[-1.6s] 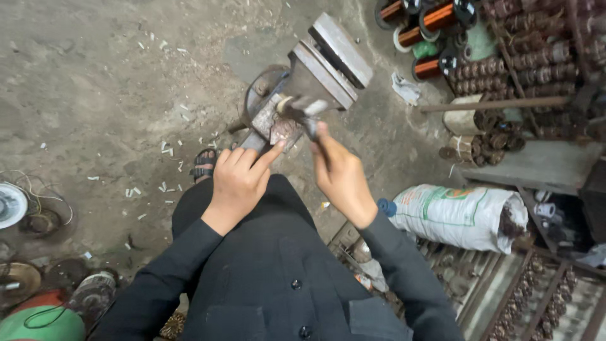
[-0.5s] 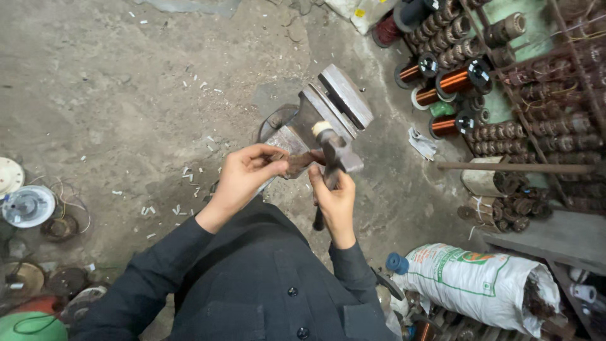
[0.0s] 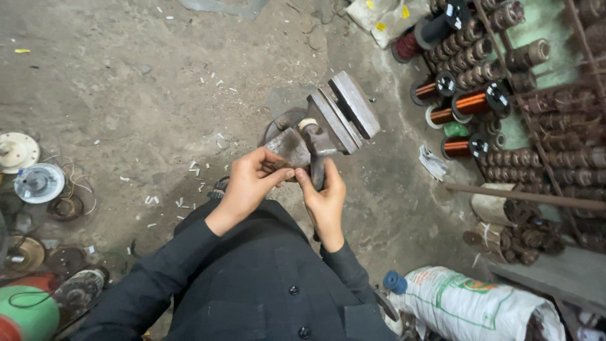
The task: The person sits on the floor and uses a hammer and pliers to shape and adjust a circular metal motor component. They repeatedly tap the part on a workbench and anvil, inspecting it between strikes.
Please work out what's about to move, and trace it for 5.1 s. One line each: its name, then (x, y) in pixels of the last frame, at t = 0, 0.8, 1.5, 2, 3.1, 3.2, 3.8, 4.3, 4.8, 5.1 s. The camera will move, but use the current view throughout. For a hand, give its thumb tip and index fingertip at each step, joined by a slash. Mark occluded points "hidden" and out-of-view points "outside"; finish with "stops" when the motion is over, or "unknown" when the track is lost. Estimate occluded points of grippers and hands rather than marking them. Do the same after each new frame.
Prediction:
hammer with white tip: (317, 154) (345, 158) (317, 175) (291, 175) (290, 172) (308, 181) (274, 168) (282, 166) (286, 166) (276, 163)
small rusty slotted metal plate: (292, 173) (302, 171) (270, 155) (271, 149) (268, 151) (270, 155) (264, 144) (265, 146) (265, 146) (260, 144)
left hand: (290, 172)/(286, 164) (300, 169)/(295, 151) (264, 145)/(263, 137) (262, 143)/(260, 141) (264, 142)/(258, 149) (264, 142)/(257, 150) (261, 138)/(257, 146) (262, 136)/(254, 143) stops
right hand: (300, 169)/(309, 164) (312, 172)/(321, 167) (307, 186)/(316, 174) (294, 191)/(297, 184) (298, 192)/(304, 184) (305, 196)/(311, 194) (281, 189)/(280, 182) (288, 180)/(289, 172) (291, 186)/(291, 176) (282, 182)/(279, 173)

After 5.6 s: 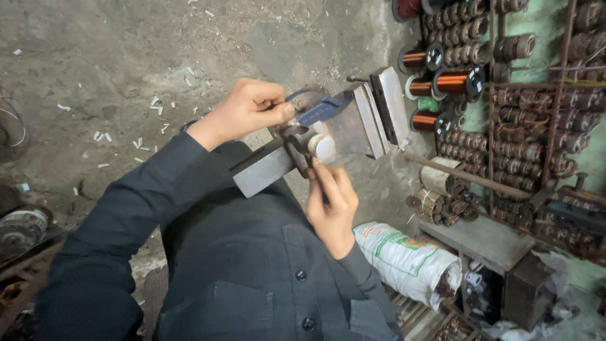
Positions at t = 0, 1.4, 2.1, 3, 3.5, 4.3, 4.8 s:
hammer with white tip: (309, 153) (364, 176) (363, 178) (371, 174) (358, 208) (372, 224) (349, 190)
small rusty slotted metal plate: (289, 119) (336, 184) (334, 204) (352, 203) (314, 168) (308, 160) (307, 173)
left hand: (292, 112)/(277, 113) (330, 179)/(335, 176) (338, 188)/(346, 169) (338, 211)/(343, 205) (304, 173)/(306, 168) (294, 169)/(297, 162) (301, 178)/(304, 168)
right hand: (316, 174)/(318, 162) (332, 196)/(349, 167) (337, 214)/(348, 175) (361, 202)/(362, 192) (352, 219)/(354, 212) (359, 230)/(363, 220) (345, 204)/(350, 196)

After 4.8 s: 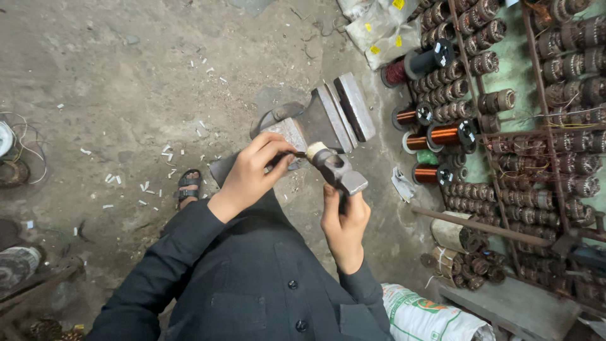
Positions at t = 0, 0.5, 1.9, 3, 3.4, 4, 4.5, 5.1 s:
hammer with white tip: (334, 172) (329, 177) (350, 184) (336, 189) (342, 222) (321, 196) (358, 192) (363, 179)
small rusty slotted metal plate: (294, 153) (285, 151) (294, 151) (296, 153) (295, 150) (299, 156) (282, 157) (301, 151)
left hand: (288, 159)/(290, 148) (278, 150)/(278, 144) (285, 155)/(287, 150) (289, 161)/(289, 152) (287, 163)/(290, 154) (292, 163)/(286, 156) (278, 149)/(272, 121) (308, 172)/(306, 117)
right hand: (331, 187)/(335, 179) (321, 182)/(324, 174) (337, 188)/(341, 180) (332, 200)/(336, 199) (329, 208)/(333, 202) (320, 206)/(325, 195) (349, 202)/(350, 200) (350, 191)/(355, 183)

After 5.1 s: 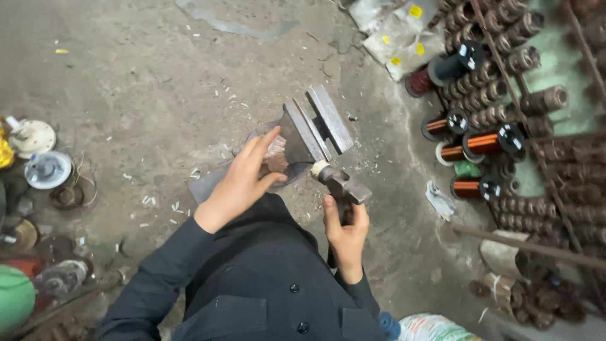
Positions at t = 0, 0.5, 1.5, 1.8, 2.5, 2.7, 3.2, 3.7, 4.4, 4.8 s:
hammer with white tip: (342, 189) (333, 180) (331, 187) (330, 184) (418, 196) (434, 199) (434, 191) (406, 177) stops
small rusty slotted metal plate: (276, 161) (281, 161) (277, 169) (265, 170) (393, 118) (400, 122) (398, 159) (411, 147) (408, 155) (408, 156)
left hand: (284, 181)/(278, 129) (287, 182)/(280, 139) (287, 185)/(278, 152) (287, 184)/(266, 153) (390, 141)/(397, 97) (388, 143)/(408, 104) (372, 176)/(415, 147) (384, 168)/(423, 140) (388, 169)/(420, 144) (388, 170)/(421, 146)
right hand: (329, 200)/(335, 192) (329, 194)/(333, 189) (325, 201)/(326, 204) (329, 190)/(324, 195) (409, 209)/(415, 200) (419, 206)/(427, 206) (416, 204)/(429, 202) (398, 186)/(413, 183) (396, 185)/(409, 184) (394, 185)/(407, 185)

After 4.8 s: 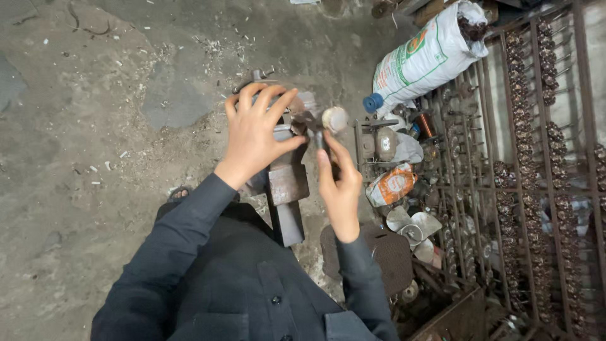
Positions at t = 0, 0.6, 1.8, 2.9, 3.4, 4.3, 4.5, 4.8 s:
hammer with white tip: (318, 134) (324, 124) (315, 134) hidden (351, 105) (334, 101) (347, 96) (340, 103)
small rusty slotted metal plate: (297, 114) (297, 110) (318, 106) (310, 108) (325, 96) (307, 88) stops
left hand: (300, 144)/(293, 93) (301, 143)/(294, 85) (313, 153)/(300, 77) (319, 127)/(312, 80) (329, 121)/(325, 73) (312, 111)/(303, 63) (318, 116)/(302, 63) (311, 112)/(307, 58)
right hand: (322, 159)/(328, 141) (334, 155)/(343, 135) (322, 156)/(326, 132) unknown

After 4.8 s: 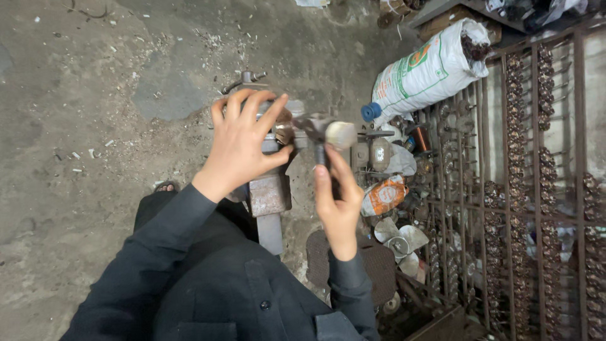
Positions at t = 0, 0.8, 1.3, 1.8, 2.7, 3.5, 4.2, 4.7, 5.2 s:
hammer with white tip: (319, 144) (315, 137) (435, 197) (306, 144) (338, 149) (344, 174) (346, 165) (350, 168) (332, 165)
small rusty slotted metal plate: (283, 126) (286, 121) (285, 125) (286, 122) (290, 123) (301, 131) (314, 171) (319, 180) (310, 185)
left hand: (288, 152)/(283, 100) (293, 152)/(283, 92) (288, 149)/(283, 100) (286, 147)/(285, 101) (290, 143)/(286, 103) (301, 150)/(302, 115) (320, 187)/(327, 152) (330, 198)/(336, 167) (303, 183)/(298, 186)
right hand: (320, 172)/(328, 150) (315, 169)/(324, 144) (356, 199)/(376, 184) (308, 171)/(321, 146) (327, 171)/(340, 147) (335, 198)/(349, 176) (318, 178)/(318, 173) (320, 188)/(326, 183) (306, 197)/(312, 181)

